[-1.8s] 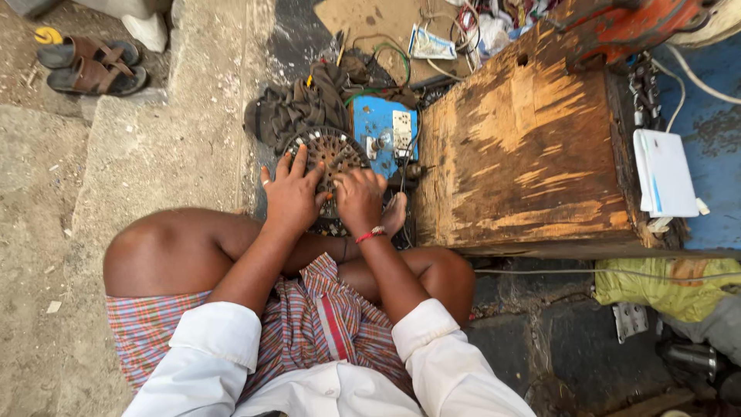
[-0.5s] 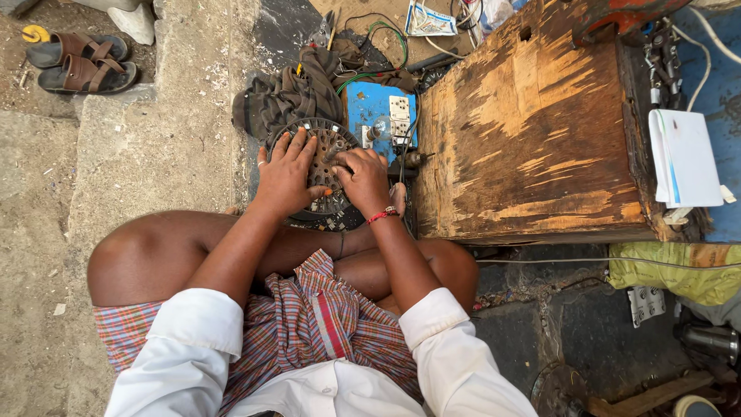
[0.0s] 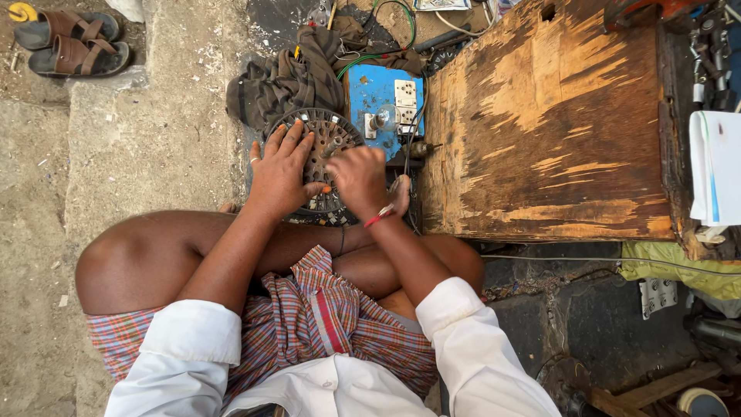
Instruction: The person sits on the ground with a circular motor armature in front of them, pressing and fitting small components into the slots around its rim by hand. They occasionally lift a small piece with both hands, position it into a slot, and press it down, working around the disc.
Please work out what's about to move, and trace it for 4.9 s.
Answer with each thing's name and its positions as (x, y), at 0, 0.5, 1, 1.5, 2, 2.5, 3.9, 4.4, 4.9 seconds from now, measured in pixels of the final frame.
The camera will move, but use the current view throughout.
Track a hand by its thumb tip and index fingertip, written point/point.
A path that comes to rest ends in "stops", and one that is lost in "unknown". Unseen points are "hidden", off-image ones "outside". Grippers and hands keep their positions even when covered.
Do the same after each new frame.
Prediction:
slotted metal motor armature disc with shaft: (320, 151) (322, 153) (319, 152) (319, 152) (322, 152) (321, 152) (316, 175) stops
small thin metal blade: hidden hidden hidden hidden hidden (327, 172) hidden (419, 190) (409, 187)
left hand: (324, 192)/(309, 133) (326, 192)/(311, 137) (325, 196)/(311, 139) (324, 198)/(312, 141) (327, 198)/(314, 142) (324, 198)/(315, 143) (313, 222)/(300, 161) (317, 222)/(300, 149) (317, 222)/(288, 143)
right hand: (326, 166)/(332, 162) (328, 174)/(330, 167) (335, 162)/(337, 158) (330, 167)/(333, 166) (331, 166)/(333, 165) (333, 166)/(335, 162) (443, 275)/(437, 258) (424, 200)/(430, 180) (415, 191)/(416, 182)

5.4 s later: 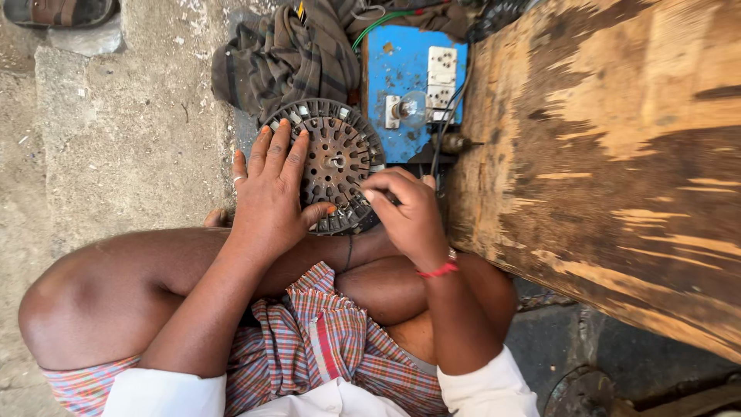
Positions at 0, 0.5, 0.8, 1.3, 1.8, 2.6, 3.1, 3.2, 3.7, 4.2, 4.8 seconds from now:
slotted metal motor armature disc with shaft: (336, 161) (340, 145) (338, 139) (327, 126) (332, 122) (334, 126) (340, 130) stops
small thin metal blade: (358, 185) (350, 151) (348, 143) (337, 129) (341, 126) (344, 131) (350, 135) (350, 136) hidden hidden hidden
left hand: (330, 214)/(301, 131) (343, 190)/(323, 123) (343, 185)/(324, 119) (332, 170)/(313, 101) (338, 164)/(318, 98) (341, 170)/(323, 104) (343, 176)/(326, 110) (344, 177)/(325, 112) (341, 180)/(326, 116) stops
right hand: (371, 193)/(368, 186) (356, 159)/(356, 150) (357, 151)/(357, 143) (345, 139)/(342, 128) (346, 134)/(348, 126) (345, 141)/(351, 130) (355, 139)/(359, 132) (355, 140)/(358, 135) (351, 144)/(356, 142) stops

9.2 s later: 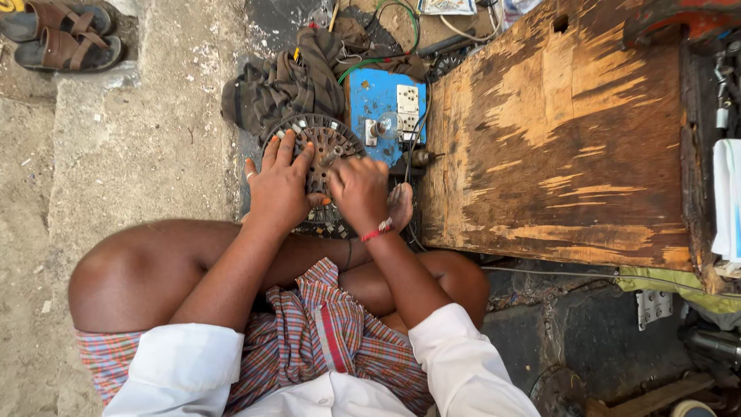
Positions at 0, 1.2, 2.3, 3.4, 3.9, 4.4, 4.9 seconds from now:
left hand: (324, 205)/(309, 146) (325, 200)/(308, 145) (320, 199)/(290, 131) (317, 202)/(302, 131) (320, 200)/(306, 132) stops
right hand: (329, 171)/(334, 166) (332, 169)/(337, 164) (352, 156)/(351, 155) (333, 164)/(336, 164) (334, 166)/(340, 164) (336, 163)/(342, 161) (338, 164)/(346, 162)

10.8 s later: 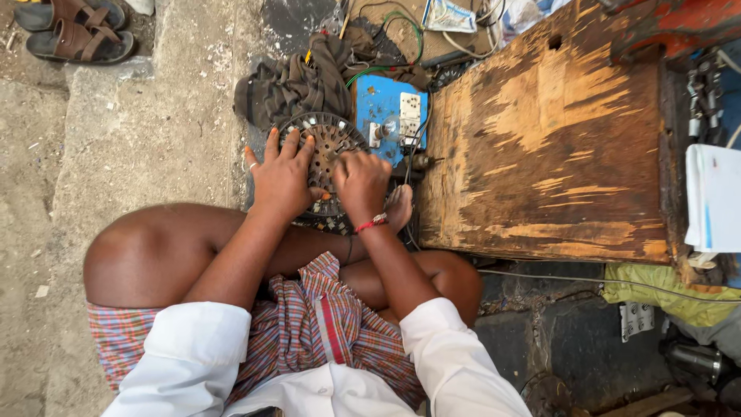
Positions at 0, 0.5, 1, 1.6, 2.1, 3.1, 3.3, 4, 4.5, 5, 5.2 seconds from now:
slotted metal motor armature disc with shaft: (323, 158) (323, 158) (322, 162) (405, 199) (341, 171) (316, 161) (325, 160) stops
small thin metal blade: hidden (371, 151) (391, 151) (410, 151) (395, 163) (360, 159) (347, 164) (341, 172) (338, 167) (341, 79) hidden
left hand: (321, 197)/(307, 139) (323, 201)/(307, 140) (315, 169)/(316, 154) (387, 236)/(393, 200) (332, 183)/(351, 159) (314, 168)/(314, 146) (332, 174)/(331, 143) (335, 176)/(332, 176) (331, 170)/(329, 170) (269, 82)/(270, 87) (285, 81)/(283, 84)
right hand: (334, 164)/(338, 162) (377, 156)/(378, 154) (396, 155)/(396, 153) (417, 155)/(414, 155) (411, 158)/(408, 151) (374, 156)/(368, 153) (361, 167)/(356, 160) (350, 172)/(346, 171) (349, 169)/(345, 167) (340, 78)/(345, 67) (339, 91)/(342, 68)

